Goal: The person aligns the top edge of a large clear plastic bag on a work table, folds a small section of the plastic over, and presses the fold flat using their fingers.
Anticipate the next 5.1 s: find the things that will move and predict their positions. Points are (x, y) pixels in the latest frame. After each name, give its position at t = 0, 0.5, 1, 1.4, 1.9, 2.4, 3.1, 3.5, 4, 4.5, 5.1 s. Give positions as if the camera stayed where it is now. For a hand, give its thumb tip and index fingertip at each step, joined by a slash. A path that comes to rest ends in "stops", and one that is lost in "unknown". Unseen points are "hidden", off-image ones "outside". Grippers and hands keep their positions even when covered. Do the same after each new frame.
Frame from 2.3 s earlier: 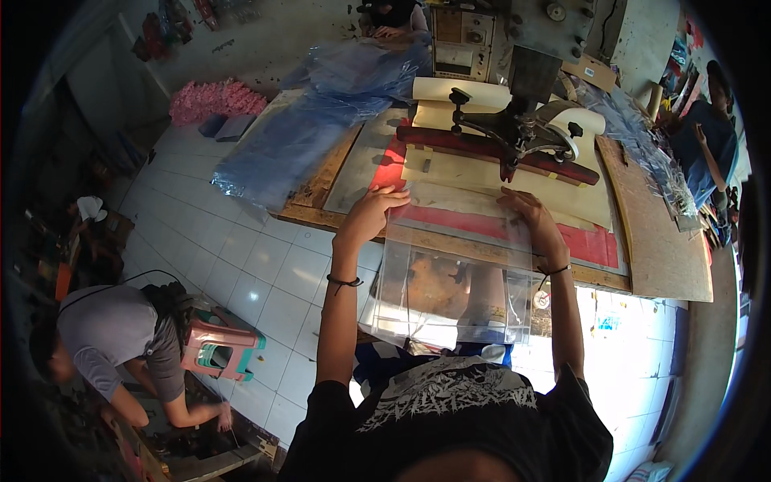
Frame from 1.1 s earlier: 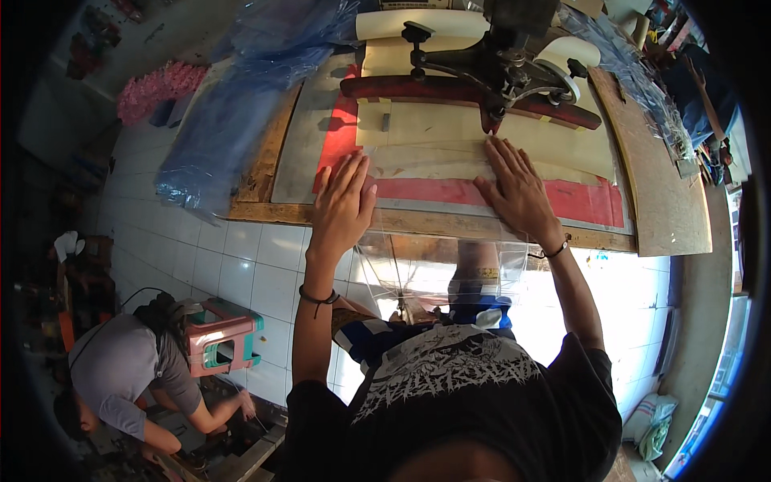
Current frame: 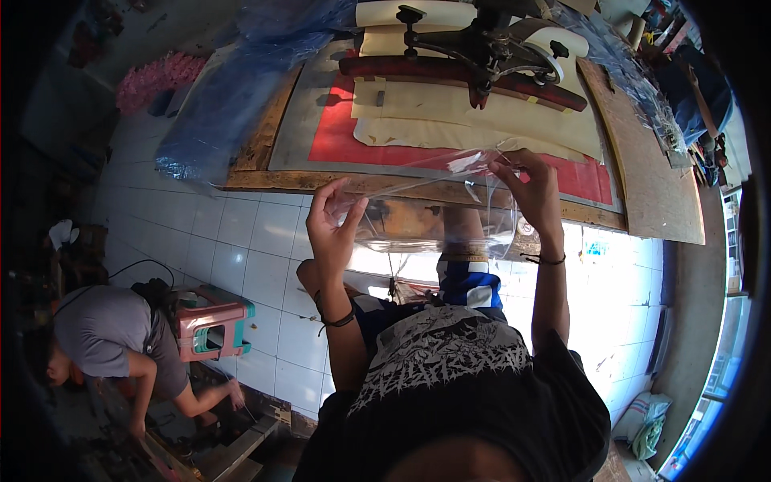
clear plastic bag: (428, 207) (432, 241) (439, 252) (441, 251) (436, 266) (410, 256) (417, 275) (412, 277) stops
left hand: (364, 200)/(350, 181) (424, 225)/(425, 209) (434, 246)/(437, 221) (440, 242)/(440, 220) (436, 270)/(436, 254) (424, 288)/(427, 282) (430, 281)/(430, 272) (425, 271)/(412, 252) (426, 264)/(427, 254) (429, 259)/(428, 252) (419, 258)/(418, 251)
right hand: (493, 167)/(500, 160) (454, 235)/(434, 210) (443, 248)/(431, 229) (452, 250)/(438, 236) (446, 256)/(447, 243) (435, 265)/(439, 252) (432, 262)/(431, 257) (431, 273)/(430, 249) (436, 268)/(440, 253) (440, 261)/(442, 246) (437, 261)/(439, 247)

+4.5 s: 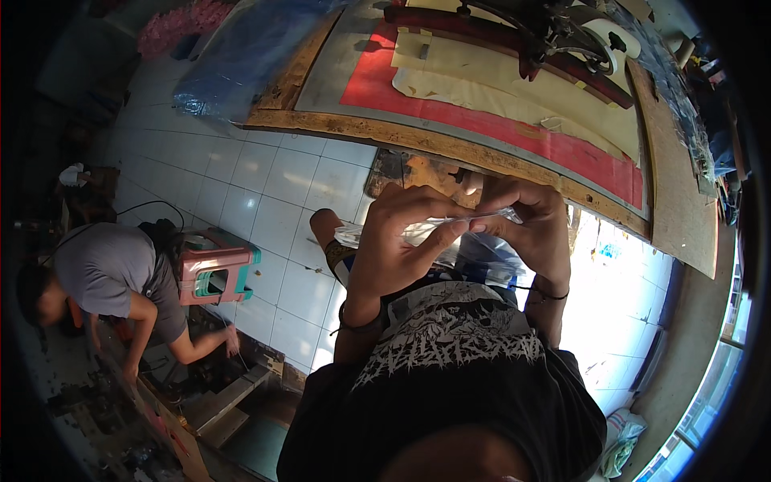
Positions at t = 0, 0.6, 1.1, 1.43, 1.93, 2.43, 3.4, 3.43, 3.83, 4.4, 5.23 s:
clear plastic bag: (446, 245) (440, 244) (444, 242) (457, 233) (449, 224) (441, 193) (416, 167) (415, 168) (408, 163) (411, 170) (401, 188)
left hand: (462, 224)/(462, 217) (452, 221)/(451, 214) (448, 216)/(443, 205) (431, 233)/(409, 207) (410, 200)/(397, 195) (348, 162)/(351, 144) (368, 107)/(352, 81) (369, 104)/(353, 79) (371, 95)/(355, 71) (370, 180)/(374, 177) (351, 266)/(349, 239)
right hand: (473, 229)/(477, 213) (469, 228)/(473, 213) (476, 214)/(475, 201) (504, 189)/(502, 183) (501, 176)/(500, 175) (569, 133)/(558, 139) (458, 84)/(462, 61) (450, 87)/(453, 62) (435, 104)/(437, 73) (444, 112)/(444, 81) (486, 156)/(507, 118)

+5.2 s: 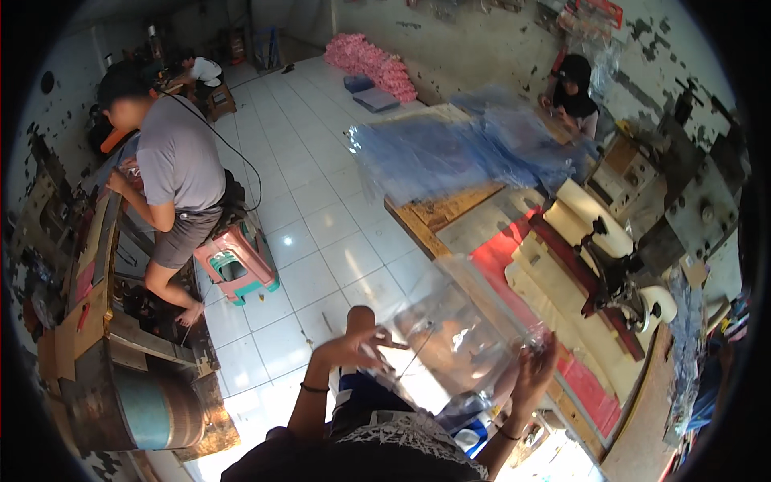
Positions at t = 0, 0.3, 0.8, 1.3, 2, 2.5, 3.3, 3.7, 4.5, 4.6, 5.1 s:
clear plastic bag: (458, 337) (455, 327) (500, 314) (482, 327) (486, 335) (478, 343) (413, 308) (444, 353) (459, 313) (467, 316) (475, 337)
left hand: (377, 364)/(391, 345) (378, 335)/(385, 310) (467, 255)/(465, 233) (487, 268)/(498, 248) (492, 262)/(492, 241) (468, 287)/(439, 256) (316, 284)/(324, 272) (380, 343)/(384, 325) (350, 310)/(351, 277) (359, 322)/(365, 286) (409, 312)/(417, 302)
right hand: (526, 350)/(554, 332) (533, 357)/(535, 346) (560, 330)/(588, 315) (523, 307)/(541, 287) (533, 308)/(550, 291) (527, 354)/(552, 341) (491, 368)/(498, 359) (514, 371)/(547, 345) (528, 379)/(540, 369) (539, 377)/(550, 366) (560, 358)/(562, 348)

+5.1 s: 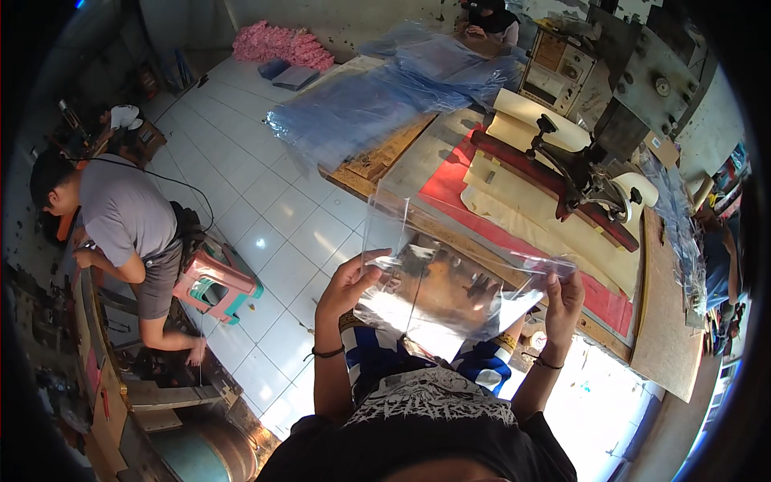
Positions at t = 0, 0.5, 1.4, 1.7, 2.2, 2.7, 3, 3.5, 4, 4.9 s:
clear plastic bag: (452, 275) (451, 292) (443, 297) (432, 304) (433, 300) (432, 305) (437, 302) (487, 244) (458, 259) (466, 257)
left hand: (378, 270)/(383, 258) (386, 263)/(385, 257) (374, 259)/(372, 254) (350, 261)/(349, 256) (351, 266)/(353, 263) (354, 269)/(355, 266) (357, 261)/(356, 257) (405, 276)/(409, 263) (392, 270)/(396, 270) (408, 301)/(412, 291)
right hand: (548, 273)/(547, 261) (540, 277)/(539, 265) (516, 273)/(515, 261) (495, 271)/(494, 268) (502, 283)/(501, 279) (503, 284)/(504, 281) (496, 297)/(496, 283) (542, 291)/(539, 289) (516, 301)/(518, 290) (512, 309)/(510, 303)

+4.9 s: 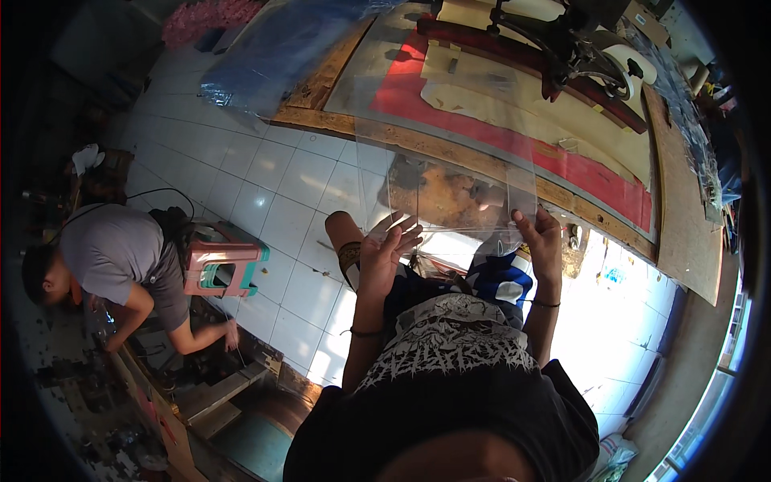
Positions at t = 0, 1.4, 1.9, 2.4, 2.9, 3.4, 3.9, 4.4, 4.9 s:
clear plastic bag: (448, 163) (463, 153) (468, 144) (457, 149) (449, 141) (452, 152) (448, 128) (449, 127) (456, 181)
left hand: (396, 227)/(400, 213) outside (396, 115)/(385, 92) (408, 122)/(407, 99) (390, 143)/(394, 125) (393, 125)/(392, 117) (420, 147)/(413, 148) (419, 140)/(420, 139) (395, 196)/(395, 184)
right hand: (515, 213)/(513, 205) (536, 206)/(534, 198) (543, 202)/(549, 191) (494, 158)/(499, 125) (500, 150)/(503, 131) (499, 195)/(495, 155) (504, 187)/(497, 147) (505, 187)/(498, 146) (521, 202)/(537, 174)

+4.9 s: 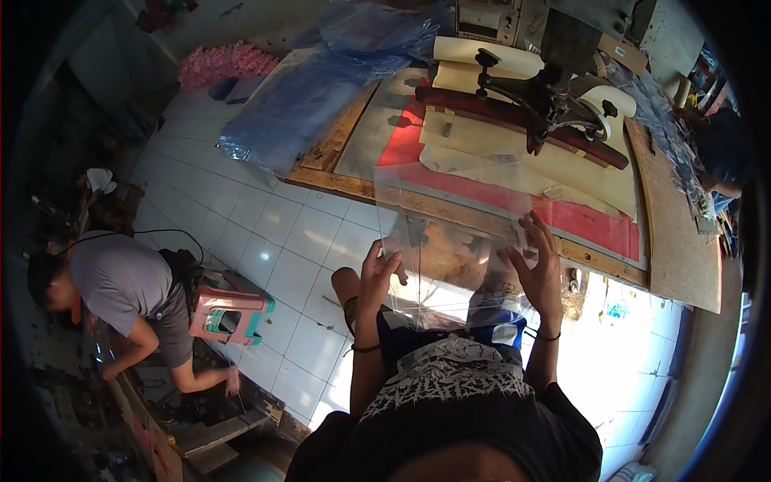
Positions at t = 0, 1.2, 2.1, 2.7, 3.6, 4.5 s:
clear plastic bag: (451, 235) (450, 232) (444, 245) (423, 252) stops
left hand: (396, 251)/(396, 240) (381, 212)/(386, 210) (366, 233)/(366, 227) (402, 226)/(391, 200) (306, 209)/(321, 218) (312, 232)/(318, 232)
right hand: (510, 249)/(523, 222) (531, 194)/(534, 176) (556, 175)/(546, 164) (426, 233)/(426, 209) (527, 199)/(529, 187) (528, 166)/(526, 177)

